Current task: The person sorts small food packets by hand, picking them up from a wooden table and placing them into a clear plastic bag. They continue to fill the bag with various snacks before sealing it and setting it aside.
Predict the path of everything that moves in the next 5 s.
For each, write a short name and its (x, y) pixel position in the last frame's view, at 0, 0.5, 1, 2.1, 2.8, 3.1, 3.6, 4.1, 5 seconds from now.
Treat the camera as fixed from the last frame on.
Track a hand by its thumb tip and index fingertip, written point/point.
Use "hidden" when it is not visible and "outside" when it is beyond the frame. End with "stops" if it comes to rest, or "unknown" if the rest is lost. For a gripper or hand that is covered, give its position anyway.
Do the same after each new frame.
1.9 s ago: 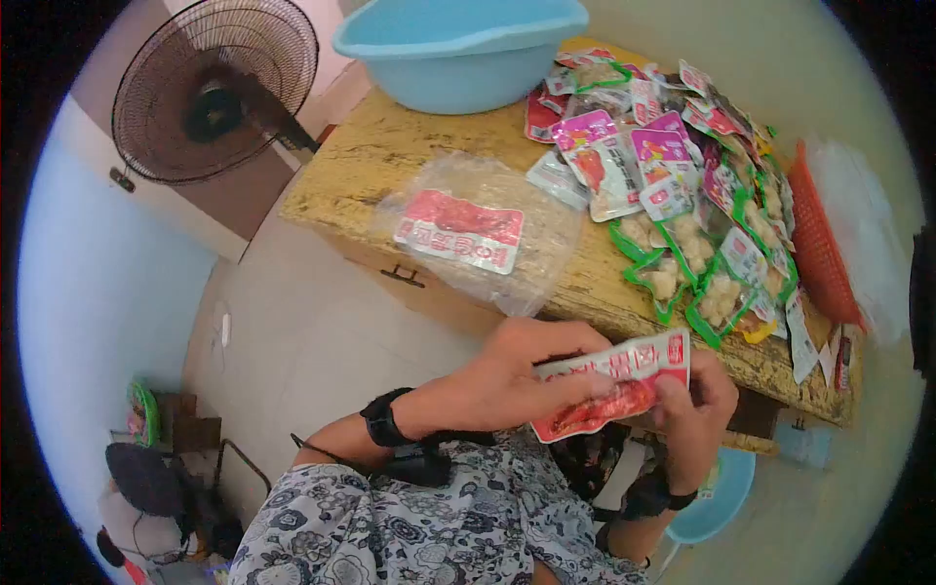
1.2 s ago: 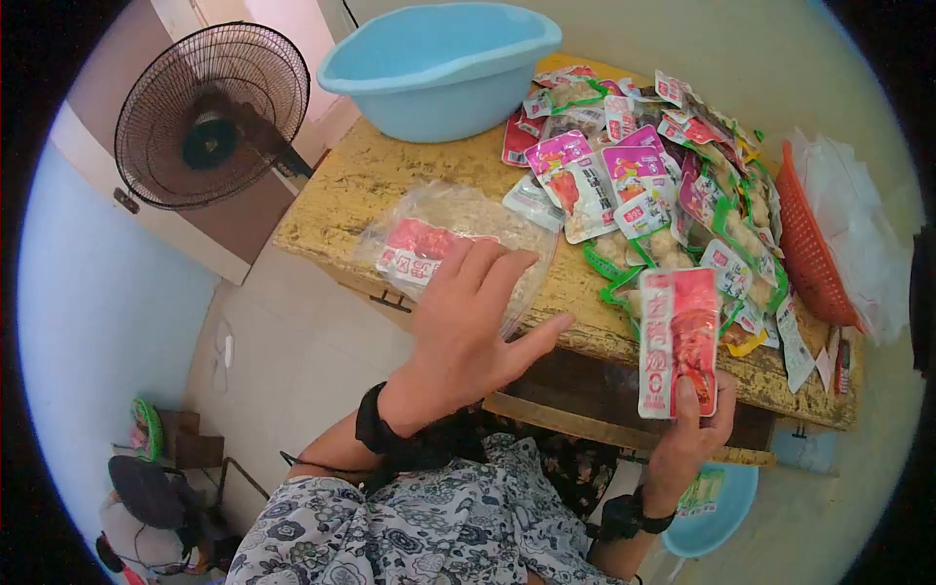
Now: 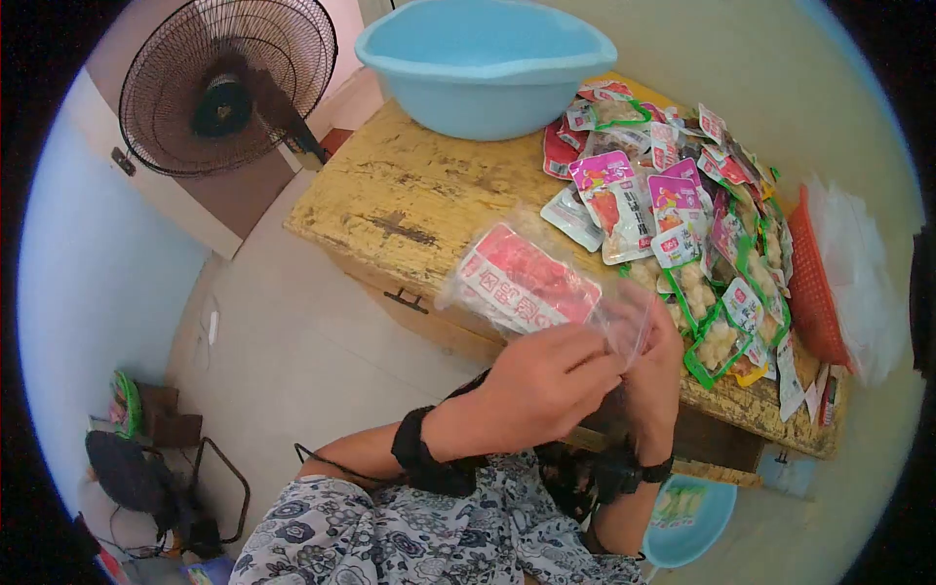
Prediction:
clear plastic zip bag: (544, 292) (531, 288) (535, 277) (555, 297) (565, 275) (555, 274) (559, 294) (554, 287) (552, 285)
red and white snack packet: (538, 287) (528, 276) (525, 259) (558, 264) (563, 258) (539, 240) stops
red and white snack packet: (562, 151) (562, 151) (562, 151) (562, 151) (562, 151) (562, 151) (559, 161) (575, 125) (611, 406)
left hand: (607, 389)/(621, 363) (516, 335)/(517, 312) (518, 318)/(520, 286) (557, 279)/(542, 247) (569, 280)/(572, 222) (555, 299)/(569, 239) (545, 169)/(568, 158) (556, 108)/(555, 105) (657, 389)/(669, 345)
right hand: (604, 324)/(626, 283) (567, 330)/(609, 282) (567, 341)/(597, 297) (578, 373)/(583, 364) (553, 357)/(556, 336) (561, 359)/(556, 331) (584, 352)/(595, 327) (584, 352)/(591, 328) (673, 385)/(676, 379)

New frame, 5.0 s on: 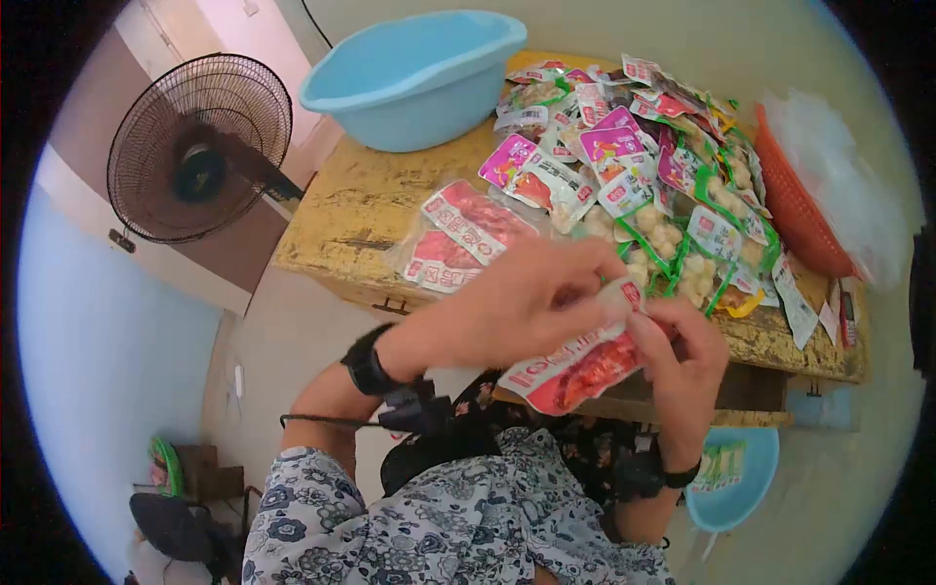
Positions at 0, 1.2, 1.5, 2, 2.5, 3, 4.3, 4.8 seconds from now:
red and white snack packet: (579, 358) (604, 390) (578, 428) (632, 381) (601, 378) (588, 375) (655, 313) (618, 336)
left hand: (608, 326)/(617, 281) (591, 370)/(577, 304) (598, 418)/(604, 364) (625, 394)/(612, 347) (597, 386)/(583, 346) (551, 339)/(553, 283) (568, 334)/(540, 281) (535, 312)/(533, 298)
right hand: (633, 322)/(638, 316) (667, 384)/(671, 360) (635, 402)/(640, 388) (648, 405)/(660, 370) (622, 405)/(633, 380) (649, 354)/(648, 356) (689, 349)/(687, 341) (659, 351)/(658, 343)

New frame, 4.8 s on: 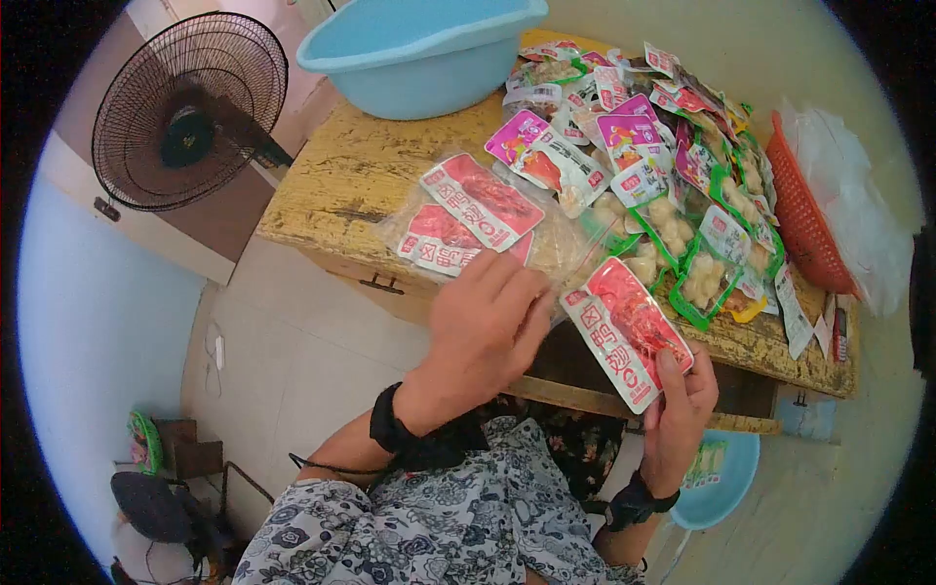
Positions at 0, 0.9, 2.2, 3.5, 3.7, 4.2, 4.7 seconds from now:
clear plastic zip bag: (490, 228) (533, 266) (541, 249) (571, 270) (576, 270) (534, 254) (534, 254)
red and white snack packet: (626, 333) (531, 294) (545, 284) hidden hidden hidden hidden
red and white snack packet: hidden hidden hidden (721, 70) (722, 95) (663, 321) (623, 397)
left hand: (541, 301)/(542, 287) (502, 298)/(497, 275) (503, 291)/(517, 247) (687, 55)/(671, 54) (675, 66)/(662, 89) (595, 296)/(587, 314) (583, 432)/(603, 392)
right hand: (666, 352)/(664, 343) (570, 291)/(610, 251) (580, 272)/(588, 261) (623, 297)/(627, 287) (642, 296)/(646, 290) (698, 319)/(712, 292) (663, 406)/(675, 399)

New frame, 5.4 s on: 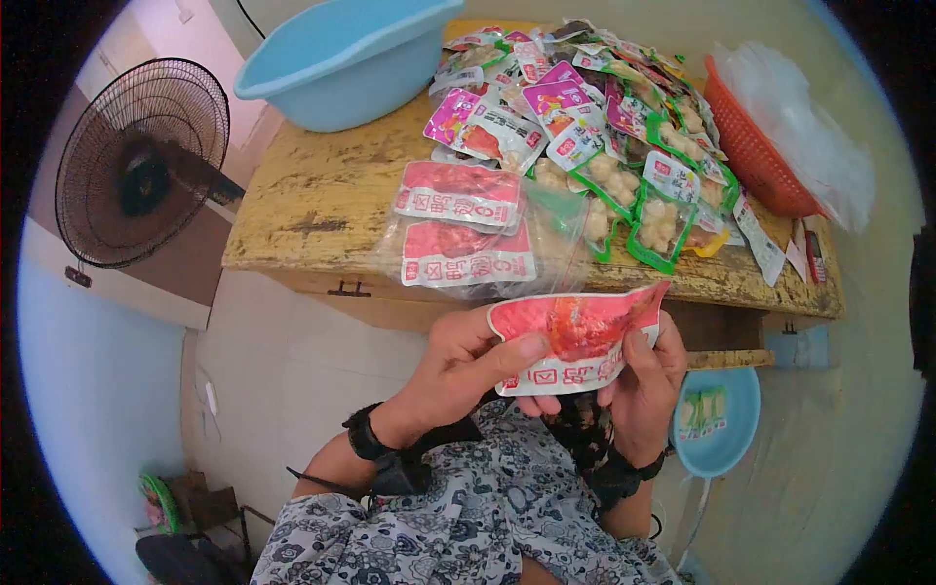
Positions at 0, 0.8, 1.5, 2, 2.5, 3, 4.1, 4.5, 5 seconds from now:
clear plastic zip bag: (480, 231) (480, 231) (469, 222) (463, 225) (473, 215) (472, 205) (476, 219) (474, 225) (477, 229)
red and white snack packet: (576, 341) (633, 331) (588, 273) (461, 255) (489, 250) (479, 228) (444, 239) stops
left hand: (539, 339)/(565, 329) (552, 336)/(533, 281) (558, 274)/(557, 258) (560, 272)/(563, 239) (471, 300)/(465, 222) (455, 269)/(463, 202) (638, 56)/(634, 47) (622, 68)/(626, 59) (636, 40)/(626, 37)
right hand: (634, 331)/(621, 312) (677, 329)/(670, 328) (617, 258)/(600, 253) (538, 261)/(523, 243) (490, 234)/(497, 204) (533, 224)/(538, 202) (601, 271)/(606, 248) (592, 278)/(596, 251) (594, 276)/(596, 254)

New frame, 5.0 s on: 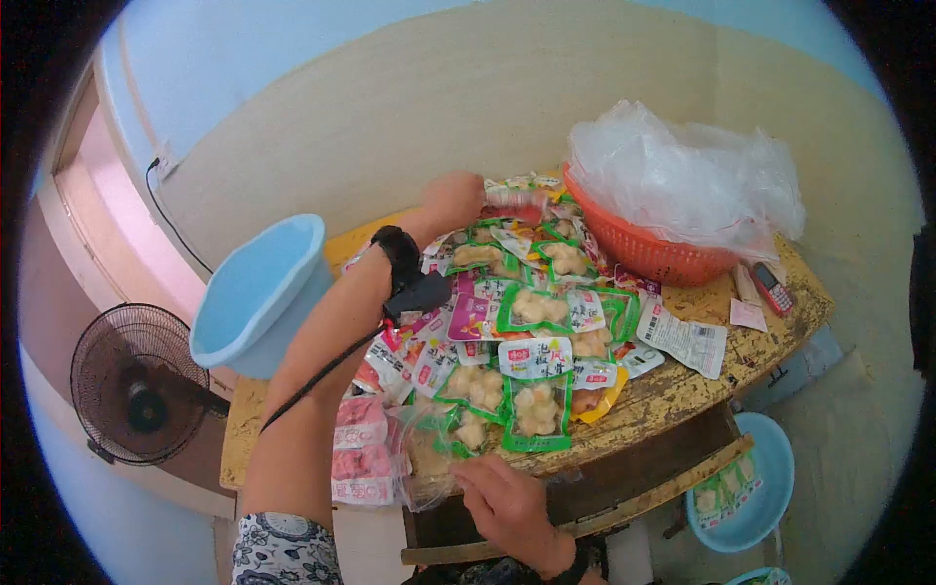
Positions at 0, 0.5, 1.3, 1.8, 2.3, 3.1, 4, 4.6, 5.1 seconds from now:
red and white snack packet: (513, 200) (478, 290) (453, 521) (418, 547) (411, 556) (447, 572) (437, 565) (428, 561) (404, 559)
left hand: (482, 199)/(476, 198) (400, 303)/(410, 309) (417, 562)/(423, 535) (427, 544)/(426, 524) (414, 552)/(423, 536) (449, 573)/(453, 559) (425, 560)/(435, 549) (395, 563)/(402, 548) (361, 545)/(373, 522)
right hand: (469, 485)/(459, 470) (477, 480)/(472, 462) (469, 524)/(462, 514) (421, 563)/(440, 558) (425, 575)/outside (462, 579)/(475, 576) outside/(463, 576) (452, 584)/(461, 554) (430, 563)/(426, 543)

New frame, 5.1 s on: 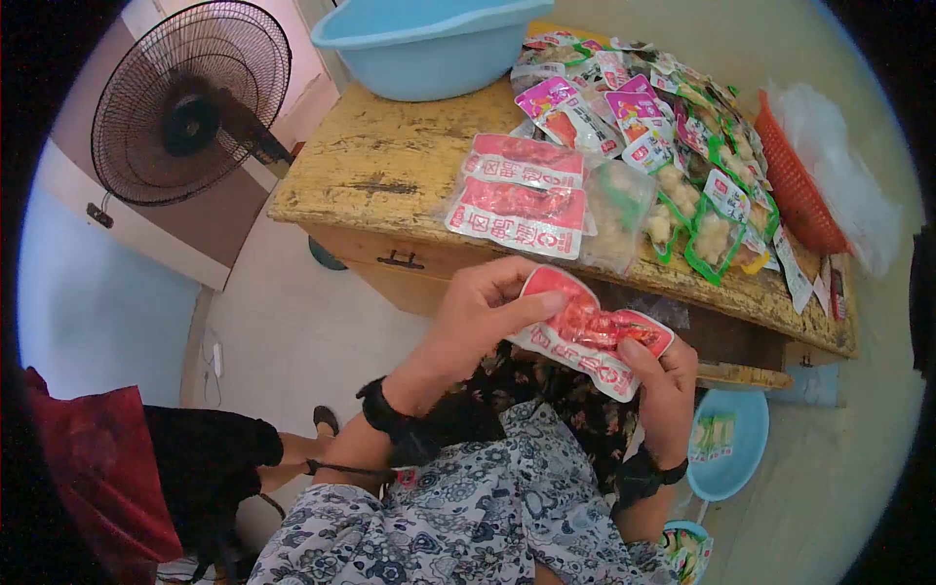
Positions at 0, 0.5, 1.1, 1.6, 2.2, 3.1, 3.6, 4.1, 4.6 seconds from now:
red and white snack packet: (589, 331) (591, 328) (601, 310) (661, 320) (673, 265) (548, 214) (526, 216) (512, 189) (503, 205)
left hand: (554, 296)/(562, 274) (573, 323)/(572, 314) (586, 290)/(584, 295) (617, 267)/(610, 240) (619, 244)/(617, 221) (620, 262)/(628, 212) (610, 231)/(615, 200) (575, 174)/(582, 122) (615, 35)/(618, 23)
right hand: (622, 342)/(610, 319) (615, 334)/(605, 315) (634, 317)/(627, 297) (717, 320)/(710, 304) (712, 260)/(702, 251) (590, 212)/(574, 184) (596, 229)/(584, 219) (673, 243)/(672, 238) (711, 273)/(711, 266)

